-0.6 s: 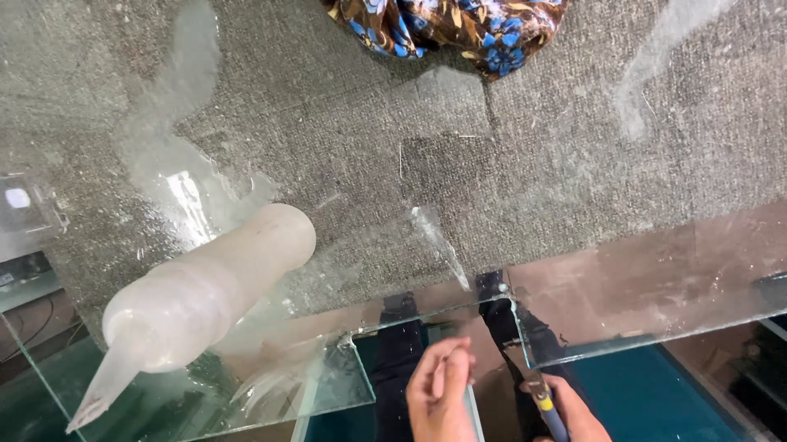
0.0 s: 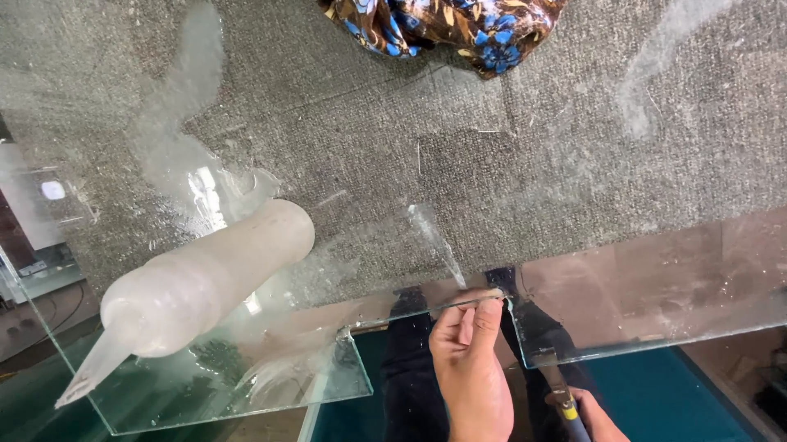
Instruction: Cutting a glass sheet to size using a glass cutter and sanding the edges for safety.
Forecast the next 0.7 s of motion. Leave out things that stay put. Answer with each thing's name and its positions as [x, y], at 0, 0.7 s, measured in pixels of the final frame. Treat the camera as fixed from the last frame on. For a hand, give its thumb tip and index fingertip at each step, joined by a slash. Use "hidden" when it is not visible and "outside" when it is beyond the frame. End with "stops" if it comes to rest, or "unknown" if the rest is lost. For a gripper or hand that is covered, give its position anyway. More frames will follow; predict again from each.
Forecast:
glass pliers with blue-grey and yellow handles: [566, 405] [513, 366]
left hand: [493, 302]/[497, 300] [418, 411]/[449, 407]
right hand: [541, 439]/[550, 393] [509, 372]/[485, 362]

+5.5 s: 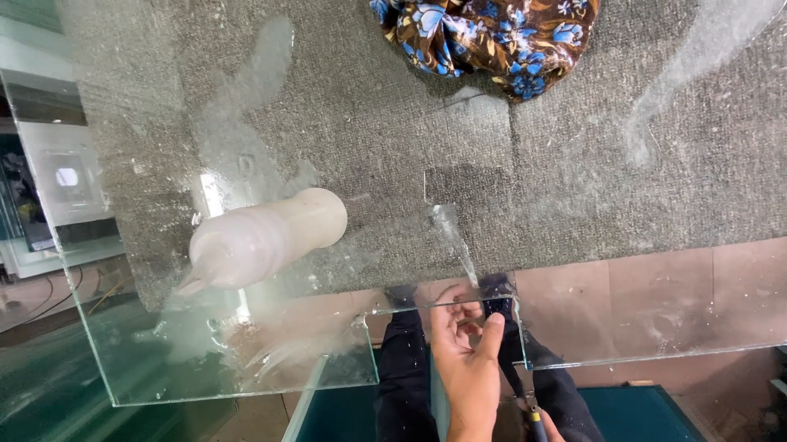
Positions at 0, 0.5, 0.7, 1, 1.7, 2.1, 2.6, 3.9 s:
glass pliers with blue-grey and yellow handles: hidden hidden hidden [500, 417] [418, 362] [425, 365] [424, 363] [420, 339]
left hand: [497, 317]/[470, 296] [391, 395]/[361, 361] outside/[330, 419] [346, 440]/[326, 415] [372, 427]/[383, 415] [366, 426]/[378, 415] stops

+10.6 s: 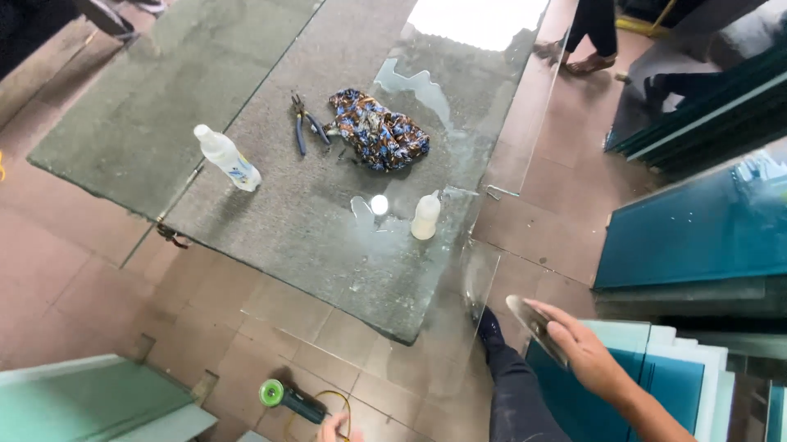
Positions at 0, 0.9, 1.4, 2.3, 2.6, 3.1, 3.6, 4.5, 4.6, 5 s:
half-round grey sanding disc: [536, 329] [497, 251] [503, 257] [505, 252] [511, 254] [515, 264] [495, 222] [488, 223] [489, 228] [484, 231]
left hand: [357, 425]/[345, 413] [416, 268]/[360, 271] [417, 264]/[364, 270] [417, 260]/[363, 267] [417, 262]/[362, 268] [417, 264]/[361, 269] [415, 274]/[358, 274] [413, 283]/[357, 274] [415, 278]/[356, 277] [414, 273]/[357, 273]
right hand: [549, 322]/[527, 304] [504, 249]/[484, 244] [510, 243]/[493, 256] [507, 236]/[496, 254] [504, 234]/[487, 257] [511, 243]/[499, 271] [500, 230]/[498, 210] [492, 234]/[489, 212] [492, 234]/[491, 211] [488, 244]/[485, 220]

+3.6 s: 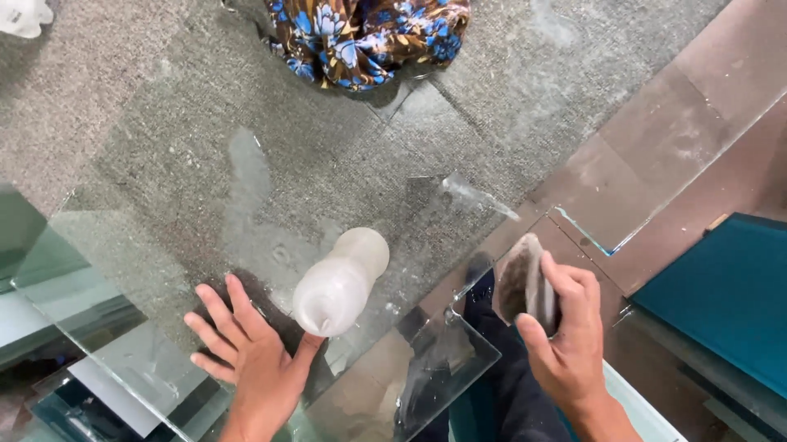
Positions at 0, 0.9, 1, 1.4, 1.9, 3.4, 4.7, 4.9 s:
half-round grey sanding disc: [525, 286] [511, 281] [507, 289] [495, 290] [507, 284] [487, 298] [555, 276] [550, 276]
left hand: [324, 325]/[226, 283] [327, 325]/[223, 284] [327, 326]/[226, 282] [325, 321]/[227, 281] [326, 322]/[226, 281] [306, 363]/[226, 285] [328, 332]/[227, 286] [330, 331]/[227, 285]
right hand: [526, 316]/[548, 259] [506, 309]/[525, 257] [507, 303]/[531, 255] [489, 319]/[507, 270] [498, 311]/[517, 264] [477, 331]/[493, 286] [574, 243]/[533, 225] [575, 240]/[533, 226]

